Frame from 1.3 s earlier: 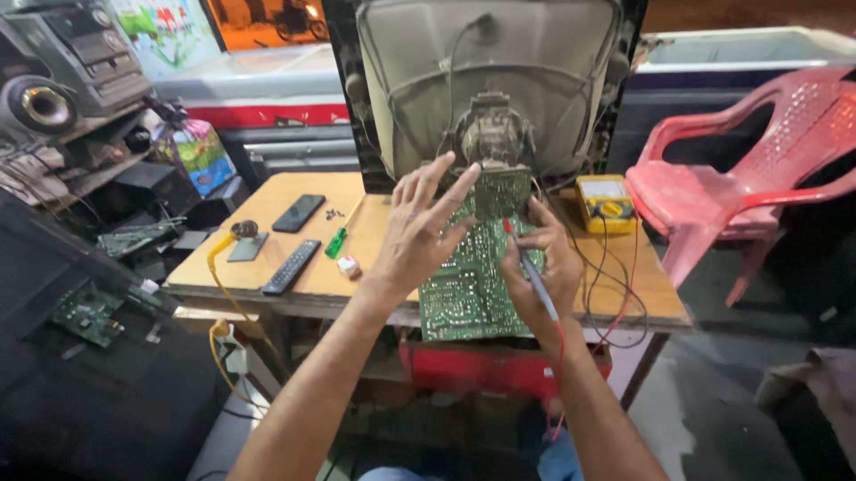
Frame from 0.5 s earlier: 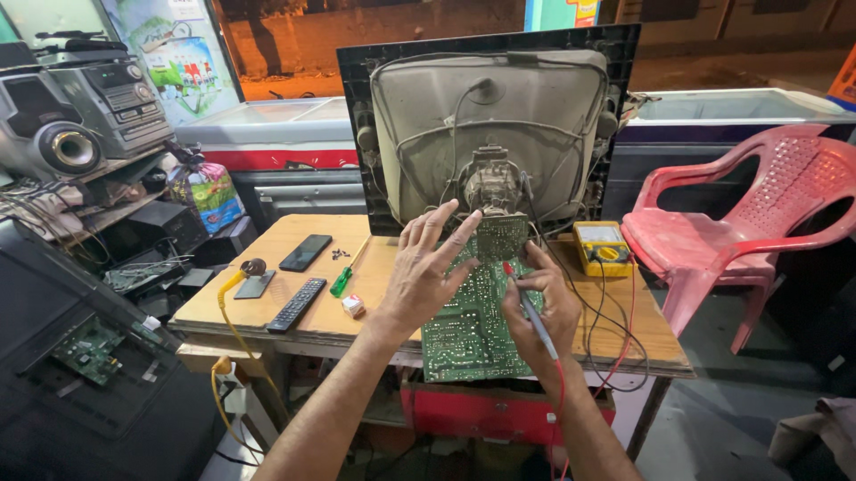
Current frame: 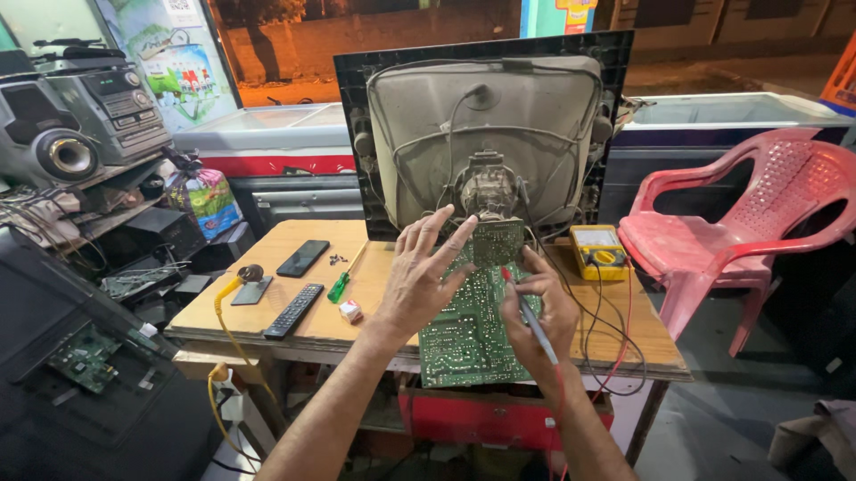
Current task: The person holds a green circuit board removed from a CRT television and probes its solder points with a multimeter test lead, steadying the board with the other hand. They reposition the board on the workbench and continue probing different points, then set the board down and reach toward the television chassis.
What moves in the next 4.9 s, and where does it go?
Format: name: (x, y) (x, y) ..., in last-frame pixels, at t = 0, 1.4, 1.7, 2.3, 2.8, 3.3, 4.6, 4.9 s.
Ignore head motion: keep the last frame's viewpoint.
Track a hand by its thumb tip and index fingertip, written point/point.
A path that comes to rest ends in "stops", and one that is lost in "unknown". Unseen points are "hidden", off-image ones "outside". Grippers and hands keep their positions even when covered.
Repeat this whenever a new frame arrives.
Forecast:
grey and red multimeter test probe: (530, 318) (545, 303) (541, 302) (539, 307) (534, 308) (535, 311) (550, 312) (549, 310)
right hand: (509, 287)/(519, 287) (524, 274)/(536, 276) (522, 277)/(535, 277) (518, 278)/(530, 282) (515, 281)/(527, 283) (515, 282)/(527, 285) (530, 282)/(542, 283) (530, 279)/(541, 281)

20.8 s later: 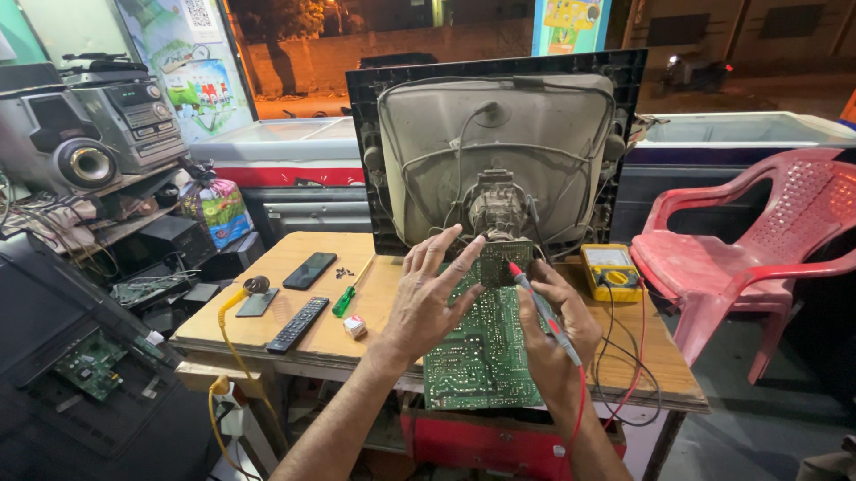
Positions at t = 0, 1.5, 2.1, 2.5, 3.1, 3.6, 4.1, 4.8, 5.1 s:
grey and red multimeter test probe: (543, 313) (543, 313) (542, 327) (540, 325) (538, 321) (538, 321) (525, 320) stops
right hand: (522, 293)/(533, 285) (523, 296)/(533, 286) (520, 301)/(529, 297) (518, 301)/(529, 296) (516, 299)/(527, 293) (515, 299)/(526, 292) (505, 298)/(520, 289) stops

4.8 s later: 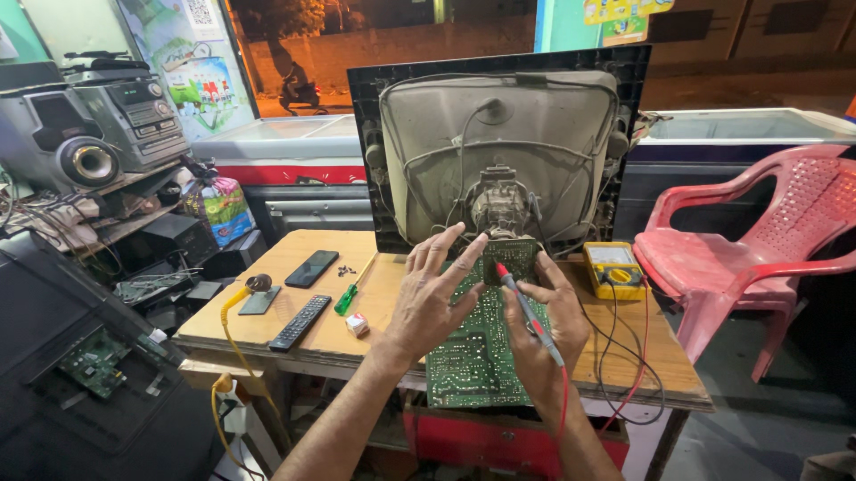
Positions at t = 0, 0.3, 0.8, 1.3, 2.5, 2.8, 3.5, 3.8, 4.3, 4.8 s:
grey and red multimeter test probe: (528, 313) (529, 307) (530, 310) (529, 309) (552, 329) (562, 342) (525, 338) (513, 334) (477, 336) (459, 334)
left hand: (480, 290)/(483, 235) (481, 284)/(484, 231) (483, 289)/(484, 234) (482, 287)/(484, 233) (433, 344)/(413, 295) (402, 376)/(382, 336) (387, 293)/(397, 286) (394, 292)/(406, 287) stops
right hand: (507, 292)/(524, 282) (509, 287)/(524, 276) (510, 291)/(523, 279) (509, 290)/(523, 280) (532, 307)/(544, 299) (542, 319)/(553, 313) (510, 321)/(516, 318) (498, 319)/(505, 312) (467, 327)/(474, 320) (451, 329)/(454, 317)

